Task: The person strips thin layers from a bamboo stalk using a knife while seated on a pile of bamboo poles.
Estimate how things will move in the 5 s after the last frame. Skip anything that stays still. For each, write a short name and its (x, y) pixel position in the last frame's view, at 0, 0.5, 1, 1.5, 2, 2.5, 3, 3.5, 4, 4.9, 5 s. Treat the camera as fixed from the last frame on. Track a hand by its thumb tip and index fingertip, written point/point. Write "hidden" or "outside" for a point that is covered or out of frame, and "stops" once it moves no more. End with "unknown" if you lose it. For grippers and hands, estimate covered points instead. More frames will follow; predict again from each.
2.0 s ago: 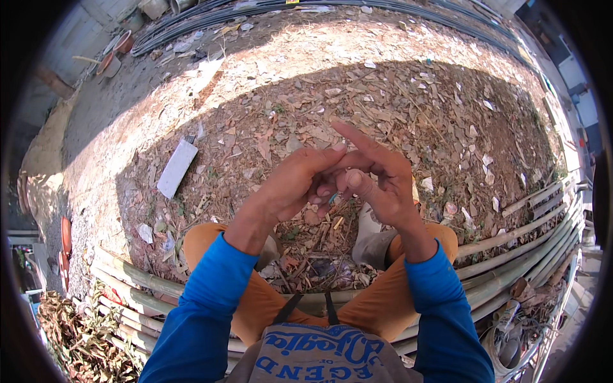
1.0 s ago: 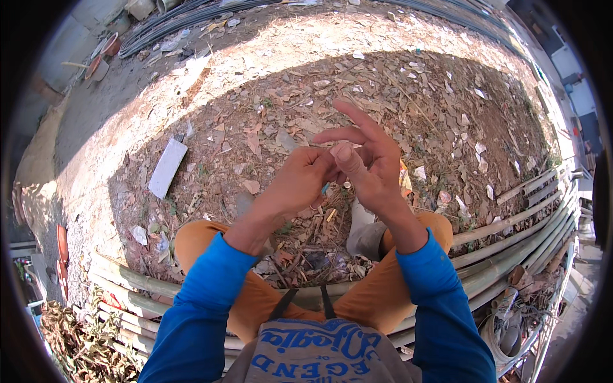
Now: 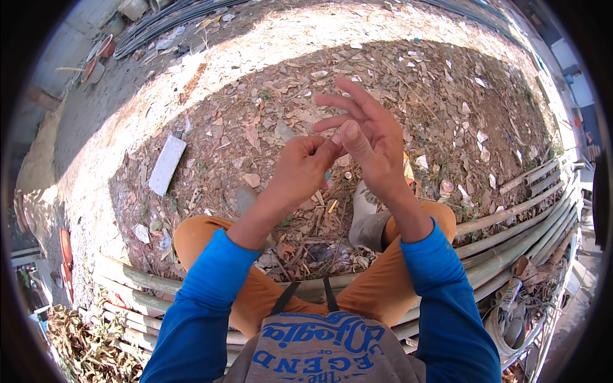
left hand: (339, 135)/(338, 161) (338, 132)/(351, 155) (345, 146)/(346, 168) (280, 113)/(333, 140) (217, 98)/(283, 102) (241, 153)/(354, 148) (211, 140)/(296, 105) (282, 177)/(340, 164) (225, 158)/(295, 120) (381, 256)/(369, 151) (370, 279)/(370, 170)
right hand: (346, 127)/(341, 81) (362, 142)/(352, 74) (339, 114)/(333, 97) (344, 309)/(246, 273) (338, 250)/(267, 145) (295, 330)/(274, 198) (297, 198)/(275, 205) (282, 173)/(281, 213) (285, 200)/(269, 166) (388, 96)/(334, 102) (381, 101)/(318, 116)

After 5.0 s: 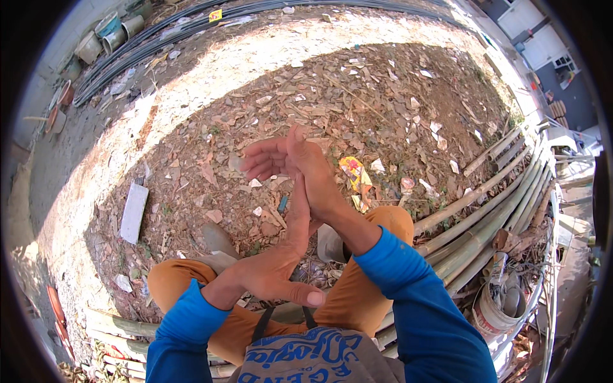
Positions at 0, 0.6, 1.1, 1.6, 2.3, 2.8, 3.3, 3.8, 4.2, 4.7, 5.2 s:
left hand: (320, 297)/(308, 192) (307, 244)/(292, 166) (274, 183)/(259, 153) (278, 186)/(262, 148) (280, 185)/(276, 159) (280, 183)/(271, 155) (277, 180)/(264, 154) (279, 184)/(271, 158) (280, 184)/(273, 160) (248, 167)/(246, 157) (245, 165)/(242, 155)
right hand: (300, 127)/(250, 151) (300, 118)/(262, 146) (266, 159)/(245, 139) (271, 158)/(256, 124) (268, 159)/(259, 128) (266, 158)/(258, 131) (265, 156)/(260, 131) (269, 157)/(260, 130) (271, 153)/(264, 128) (334, 110)/(275, 108) (329, 112)/(267, 112)

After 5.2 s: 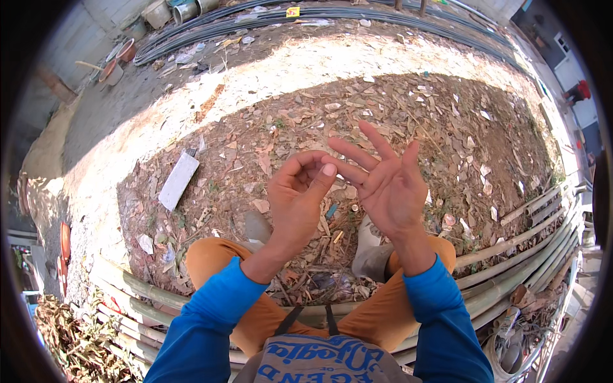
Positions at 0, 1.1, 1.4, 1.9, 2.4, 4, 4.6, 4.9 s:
left hand: (332, 167)/(328, 156) (327, 164)/(323, 154) (333, 174)/(332, 165) (342, 178)/(342, 164) (257, 140)/(343, 133) (248, 140)/(345, 123) (251, 146)/(352, 132) (259, 147)/(356, 135)
right hand: (419, 140)/(362, 123) (411, 143)/(356, 128) (417, 142)/(363, 124) (431, 143)/(364, 119) (460, 141)/(392, 105) (356, 189)/(373, 146) (349, 188)/(355, 148) (350, 190)/(349, 149)

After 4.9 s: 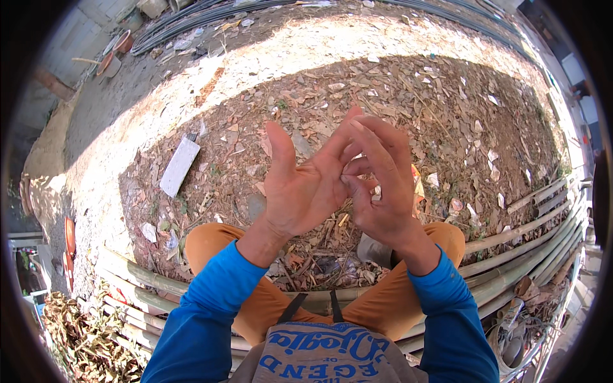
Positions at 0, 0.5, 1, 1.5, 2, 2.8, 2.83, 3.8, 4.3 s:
left hand: (255, 126)/(360, 113) (253, 122)/(363, 114) (260, 131)/(373, 126) (344, 147)/(351, 136) (351, 157)/(349, 147) (344, 156)/(342, 147) (342, 156)/(342, 147) (327, 156)/(330, 153) (323, 161)/(328, 160)
right hand: (355, 171)/(354, 127) (362, 164)/(374, 123) (366, 157)/(374, 134) (372, 147)/(386, 108) (363, 153)/(377, 113) (366, 153)/(379, 113) (365, 153)/(379, 112) (357, 165)/(363, 117) (357, 164)/(342, 118)

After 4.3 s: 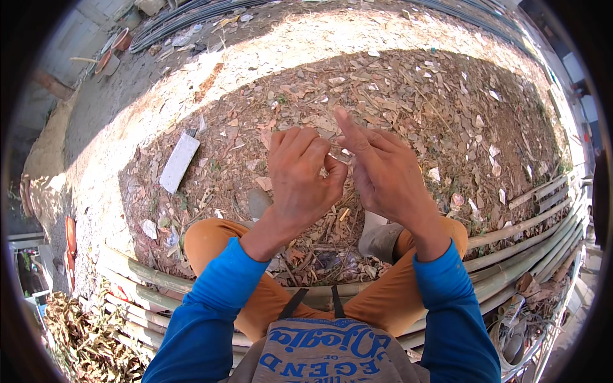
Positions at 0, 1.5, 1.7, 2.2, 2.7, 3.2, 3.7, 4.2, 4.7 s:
left hand: (324, 154)/(329, 153) (347, 156)/(345, 156) (345, 156)/(344, 156) (343, 158)/(341, 157) (341, 155)/(332, 157) (344, 158)/(335, 159) (343, 161)/(335, 162) (328, 148)/(326, 152) (333, 142)/(333, 143)
right hand: (358, 156)/(343, 110) (369, 149)/(376, 103) (369, 149)/(377, 102) (366, 149)/(377, 100) (367, 149)/(377, 104) (368, 150)/(376, 109) (366, 153)/(373, 110) (351, 147)/(357, 110) (344, 135)/(342, 116)

